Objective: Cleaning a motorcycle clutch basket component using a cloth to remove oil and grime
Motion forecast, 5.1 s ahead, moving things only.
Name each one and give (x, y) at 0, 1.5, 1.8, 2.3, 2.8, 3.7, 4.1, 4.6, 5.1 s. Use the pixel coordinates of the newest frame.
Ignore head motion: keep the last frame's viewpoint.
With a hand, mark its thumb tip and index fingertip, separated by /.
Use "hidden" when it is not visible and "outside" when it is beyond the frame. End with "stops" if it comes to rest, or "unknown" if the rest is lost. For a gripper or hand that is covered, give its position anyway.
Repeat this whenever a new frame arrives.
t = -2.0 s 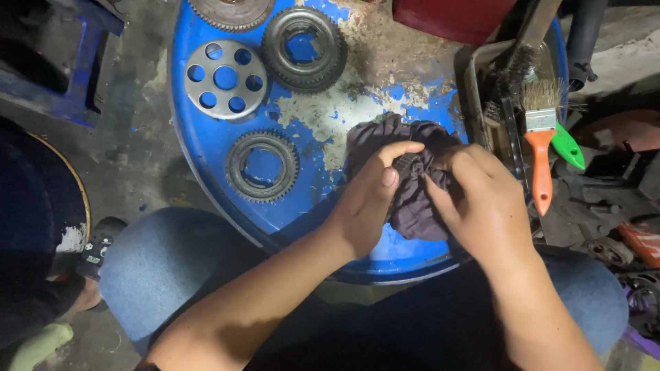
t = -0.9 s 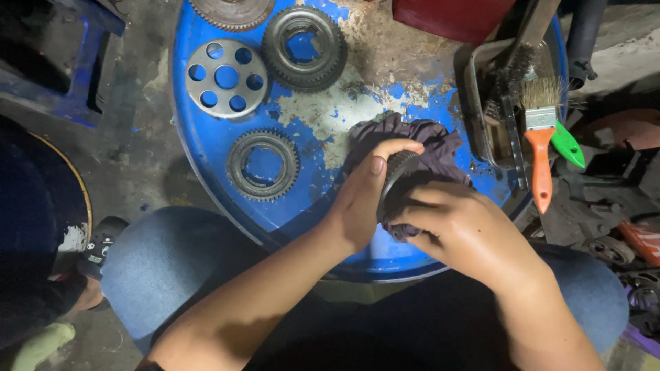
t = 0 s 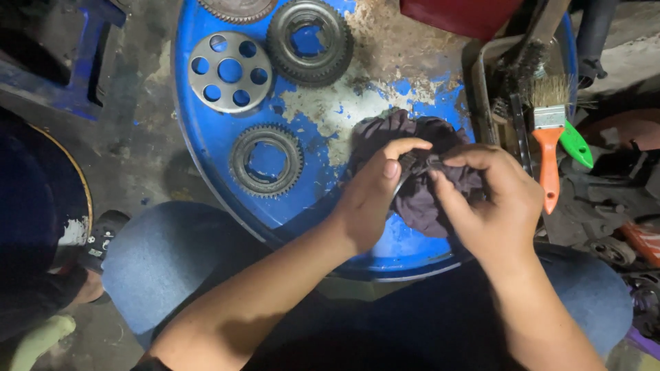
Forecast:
dark metal ring gear: (406, 177) (402, 183) (404, 180) (403, 180) (403, 181) (407, 174) (396, 148) (383, 130) (387, 123)
dark purple cloth rag: (421, 175) (421, 170) (421, 179) (422, 178) (420, 179) (460, 188) (472, 178) (457, 165) (448, 164)
left hand: (391, 164)/(427, 147) (389, 154)/(427, 139) (391, 158)/(426, 142) (390, 154)/(426, 140) (390, 155)/(426, 141) (365, 109)/(436, 125) (338, 89)/(413, 89) (318, 80)/(395, 54) (321, 79)/(409, 56)
right hand: (437, 169)/(452, 164) (398, 215)/(398, 206) (423, 171)/(435, 158) (415, 188)/(422, 175) (413, 193)/(417, 180) (481, 165)/(492, 148) (491, 156)/(506, 127) (479, 129)/(485, 115) (458, 131)/(460, 117)

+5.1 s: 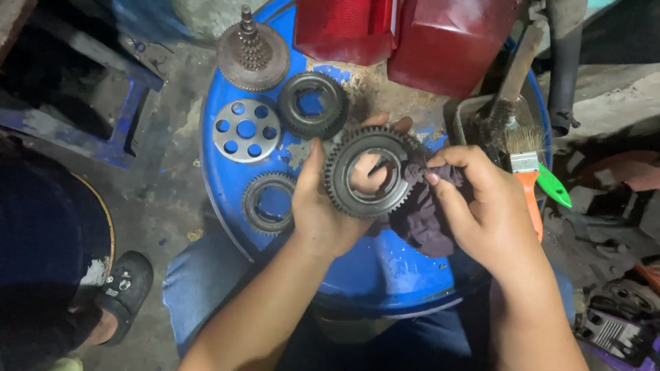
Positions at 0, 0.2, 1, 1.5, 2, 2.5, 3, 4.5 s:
dark metal ring gear: (371, 172) (372, 171) (385, 184) (392, 185) (397, 184) (399, 185) (397, 184) (386, 184)
dark purple cloth rag: (428, 206) (428, 205) (419, 204) (419, 206) (420, 205) (419, 206) (417, 206) (408, 217)
left hand: (316, 139)/(387, 120) (318, 140)/(391, 120) (361, 165)/(419, 146) (368, 168)/(417, 148) (377, 169)/(424, 150) (382, 174)/(423, 152) (382, 176)/(420, 148) (351, 166)/(408, 143)
right hand: (434, 178)/(435, 166) (424, 186)/(437, 164) (426, 173)/(434, 166) (423, 172)/(429, 165) (424, 174)/(422, 166) (423, 176)/(422, 168) (425, 172)/(426, 164) (399, 202)/(395, 183)

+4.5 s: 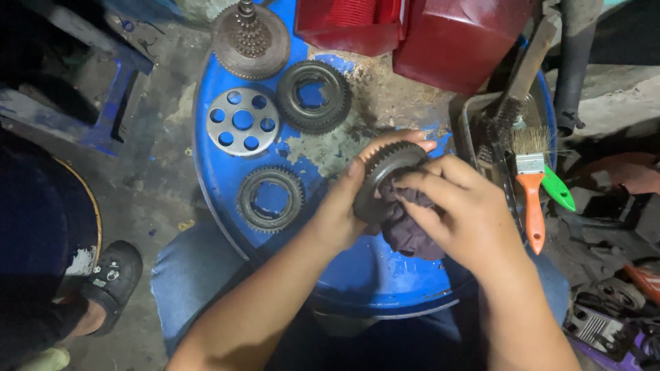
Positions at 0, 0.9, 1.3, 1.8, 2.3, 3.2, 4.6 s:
dark metal ring gear: (391, 182) (398, 186) (400, 187) (400, 187) (398, 183) (378, 173) (395, 186)
dark purple cloth rag: (411, 216) (404, 219) (405, 218) (408, 216) (408, 214) (413, 218) (397, 222)
left hand: (356, 163)/(415, 140) (374, 175)/(426, 148) (377, 177)/(426, 148) (378, 176)/(425, 147) (380, 177)/(420, 145) (339, 150)/(397, 127) (368, 175)/(423, 147)
right hand: (402, 200)/(398, 181) (407, 206)/(387, 201) (412, 204)/(397, 203) (409, 197)/(400, 189) (406, 191)/(402, 178) (401, 205)/(412, 203) (400, 225)/(387, 210)

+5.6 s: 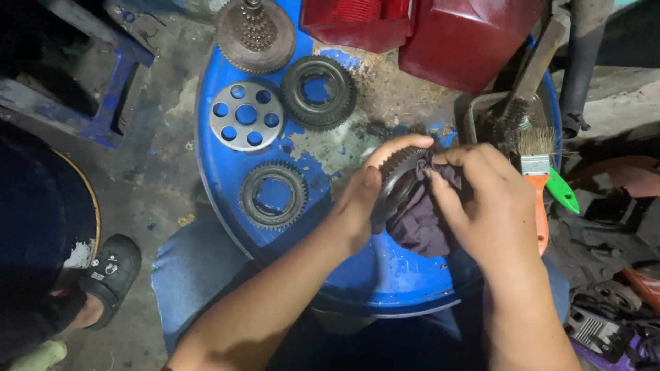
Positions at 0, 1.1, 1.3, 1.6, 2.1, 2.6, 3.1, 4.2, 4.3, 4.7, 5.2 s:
dark metal ring gear: (400, 184) (405, 186) (401, 184) (408, 185) (408, 185) (404, 183) (400, 184) (405, 186) (403, 184) (379, 169) (375, 167)
dark purple cloth rag: (423, 210) (423, 211) (415, 220) (426, 213) (426, 215) (410, 220) (407, 215) (421, 214) (415, 217) (408, 215) (407, 214)
left hand: (370, 173)/(427, 144) (383, 188)/(439, 152) (368, 180)/(429, 149) (389, 189)/(435, 149) (385, 188)/(436, 150) (376, 179)/(430, 146) (370, 174)/(424, 144) (386, 186)/(432, 149) (383, 183)/(431, 147) (328, 139)/(396, 123) (317, 133)/(392, 121)
right hand: (434, 172)/(439, 165) (421, 184)/(435, 179) (395, 225)/(389, 210) (423, 179)/(435, 175) (416, 186)/(425, 182) (392, 214)/(395, 204) (393, 211)/(397, 199) (413, 188)/(423, 181) (401, 205)/(408, 194) (390, 219)/(386, 208) (387, 224)/(382, 206)

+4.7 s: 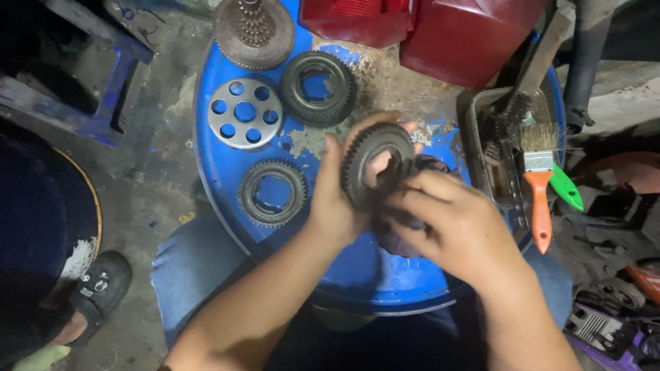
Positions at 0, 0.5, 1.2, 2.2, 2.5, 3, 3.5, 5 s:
dark metal ring gear: (379, 166) (375, 165) (402, 189) (400, 186) (379, 167) (387, 176) (388, 174) (393, 186)
dark purple cloth rag: (409, 213) (408, 212) (412, 215) (421, 210) (416, 194) (410, 213) (415, 212) (420, 209)
left hand: (327, 136)/(397, 120) (317, 130)/(393, 117) (373, 167)/(444, 151) (358, 162)/(429, 142) (334, 154)/(404, 121) (347, 158)/(414, 129) (348, 150)/(415, 132) (357, 146)/(431, 142)
right hand: (391, 217)/(386, 205) (387, 222)/(383, 204) (406, 196)/(410, 185) (433, 173)/(445, 182) (381, 222)/(393, 213) (412, 189)/(425, 179) (420, 179)/(427, 172) (420, 171)/(429, 165)

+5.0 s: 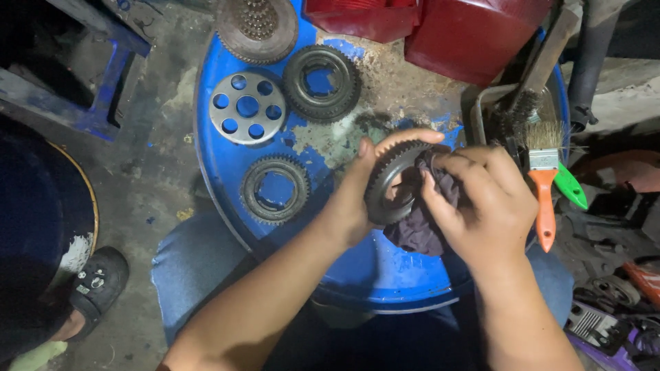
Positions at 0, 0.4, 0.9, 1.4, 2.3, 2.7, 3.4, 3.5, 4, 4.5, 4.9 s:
dark purple cloth rag: (426, 206) (410, 217) (415, 212) (411, 212) (412, 215) (413, 214) (421, 207) (417, 213) (418, 212) (419, 209) (422, 206)
left hand: (364, 142)/(438, 138) (368, 148)/(440, 144) (366, 144)/(434, 138) (362, 146)/(430, 136) (378, 155)/(437, 141) (382, 158)/(439, 142) (383, 157)/(437, 141) (381, 157)/(435, 142) (383, 157)/(433, 140) stops
right hand: (427, 167)/(436, 161) (398, 206)/(400, 189) (410, 187)/(419, 171) (398, 194)/(404, 182) (403, 200)/(407, 190) (404, 201)/(410, 193) (425, 171)/(431, 166) (407, 191)/(411, 178) (409, 189)/(414, 176) (413, 180)/(420, 171) (421, 168)/(431, 166)

